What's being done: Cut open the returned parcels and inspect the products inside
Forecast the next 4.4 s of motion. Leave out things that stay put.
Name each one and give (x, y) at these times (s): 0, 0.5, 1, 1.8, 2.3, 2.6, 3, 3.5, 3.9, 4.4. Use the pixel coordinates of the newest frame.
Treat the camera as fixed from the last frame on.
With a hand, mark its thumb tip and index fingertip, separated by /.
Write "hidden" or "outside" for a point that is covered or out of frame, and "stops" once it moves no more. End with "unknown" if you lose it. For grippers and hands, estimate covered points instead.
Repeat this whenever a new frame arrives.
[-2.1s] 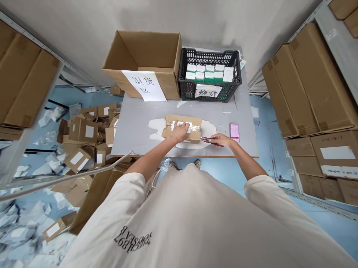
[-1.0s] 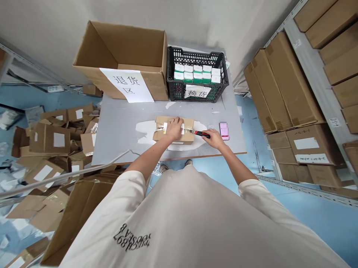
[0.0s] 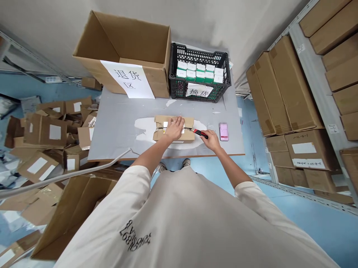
red and black utility knife: (200, 133) (201, 130) (200, 121) (186, 125) (187, 125) (187, 115) (192, 120) (197, 131) (193, 124) (190, 124)
left hand: (182, 128)/(184, 119) (181, 128)/(184, 119) (183, 133)/(183, 124) (161, 130)/(163, 126) (169, 127)/(168, 121) (181, 135)/(177, 122) (174, 142)/(182, 125) (179, 140)/(183, 126) stops
right hand: (200, 135)/(199, 131) (203, 131)/(203, 128) (199, 124)/(199, 120) (186, 129)/(187, 127) (185, 127)/(188, 127) (185, 117)/(188, 117) (191, 123)/(193, 124) (195, 129)/(197, 134) (196, 126)/(195, 125) (193, 124)/(194, 124)

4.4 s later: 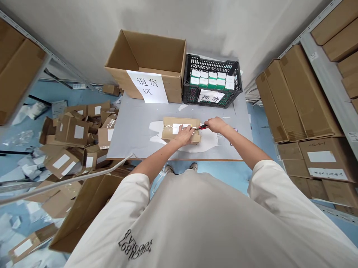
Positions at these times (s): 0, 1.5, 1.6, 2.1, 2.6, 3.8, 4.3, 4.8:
small taped cardboard parcel: (181, 130) (182, 129) (182, 128) (182, 129) (182, 129) (183, 130) (184, 131) (189, 138)
red and black utility knife: (202, 127) (208, 133) (208, 134) (208, 133) (206, 132) (215, 127) (201, 129) (210, 123)
left hand: (191, 142)/(195, 131) (187, 129)/(190, 119) (187, 129)/(190, 118) (189, 127)/(190, 119) (189, 125)/(190, 120) (189, 129)/(189, 121) (173, 141)/(168, 125) (178, 135)/(175, 128)
right hand: (205, 128)/(206, 128) (209, 135)/(207, 133) (209, 136)/(207, 133) (209, 135)/(207, 131) (208, 134)/(206, 130) (214, 128)/(214, 127) (201, 133)/(202, 131) (208, 127)/(210, 127)

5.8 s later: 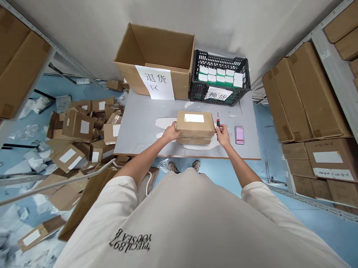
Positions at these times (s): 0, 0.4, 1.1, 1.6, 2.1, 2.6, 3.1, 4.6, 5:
red and black utility knife: (217, 125) (218, 121) (195, 128) (192, 127) (208, 128) (223, 129) (223, 130) hidden (196, 126)
left hand: (181, 132)/(177, 124) (181, 131)/(179, 121) (182, 137)/(184, 136) (182, 138)/(184, 137) (181, 138)/(183, 137) (184, 138)/(185, 135) (195, 142)/(198, 132) (186, 140)/(186, 132) (185, 141)/(187, 131)

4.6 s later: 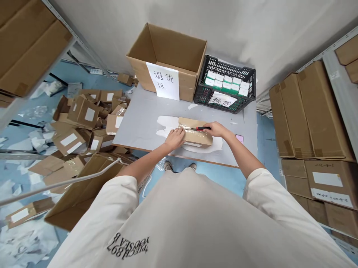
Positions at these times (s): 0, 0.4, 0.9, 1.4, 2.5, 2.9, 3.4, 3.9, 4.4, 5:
red and black utility knife: hidden (196, 128) (208, 131) (223, 135) (219, 142) (222, 138) (219, 140) stops
left hand: (184, 141)/(186, 133) (183, 141)/(186, 132) (182, 141)/(186, 131) (200, 144)/(202, 135) (201, 145)/(206, 135) (203, 140)/(208, 130) (203, 131)/(205, 123) (205, 133)/(204, 124) (203, 130)/(205, 124) (204, 129)/(205, 125)

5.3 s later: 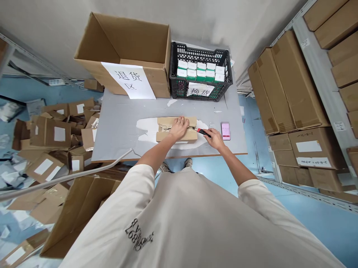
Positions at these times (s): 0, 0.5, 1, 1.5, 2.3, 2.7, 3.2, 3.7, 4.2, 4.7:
small taped cardboard parcel: (177, 130) (177, 130) (178, 130) (182, 130) (174, 128) (168, 129) stops
red and black utility knife: (202, 132) (207, 128) (200, 119) (192, 120) (192, 122) (191, 121) (191, 130) (194, 128) (189, 127) (198, 129)
left hand: (187, 127)/(188, 121) (186, 127)/(188, 121) (188, 138)/(186, 125) (173, 137)/(174, 126) (182, 131)/(177, 120) (176, 142)/(180, 124) (175, 141)/(179, 127) (175, 141)/(179, 129) (174, 142)/(179, 129) (176, 133)/(178, 121)
right hand: (204, 134)/(202, 129) (209, 130)/(207, 124) (200, 123)/(199, 118) (192, 124)/(192, 121) (191, 127)/(193, 124) (189, 125)/(191, 123) (186, 130)/(190, 129) (193, 129)/(195, 130) (191, 128)/(194, 129) (196, 130)/(198, 131)

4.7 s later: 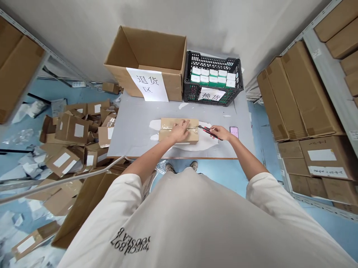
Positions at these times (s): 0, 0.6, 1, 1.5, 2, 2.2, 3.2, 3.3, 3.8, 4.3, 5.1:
small taped cardboard parcel: (179, 131) (179, 130) (179, 131) (180, 131) (181, 131) (187, 130) (196, 136) (196, 136) (195, 136) (196, 135) (196, 133)
red and black utility knife: (209, 131) (205, 133) (206, 131) (214, 128) (201, 132) (208, 126) (219, 133) (222, 135) (222, 134) (222, 136) hidden
left hand: (187, 133)/(190, 122) (186, 130)/(188, 117) (185, 129)/(188, 118) (184, 132)/(186, 122) (171, 142)/(168, 126) (176, 137)/(172, 121) (184, 140)/(178, 133) (184, 140)/(177, 133) (178, 142)/(174, 136) (184, 146)/(179, 134) (182, 132)/(180, 127)
right hand: (207, 131)/(209, 133) (206, 136)/(204, 132) (206, 135)/(204, 129) (213, 131)/(214, 126) (199, 135)/(201, 133) (205, 131)/(207, 129) (217, 137)/(220, 136) (219, 138)/(222, 138) (220, 137)/(222, 138) (211, 140)/(211, 140) (214, 125)/(216, 122)

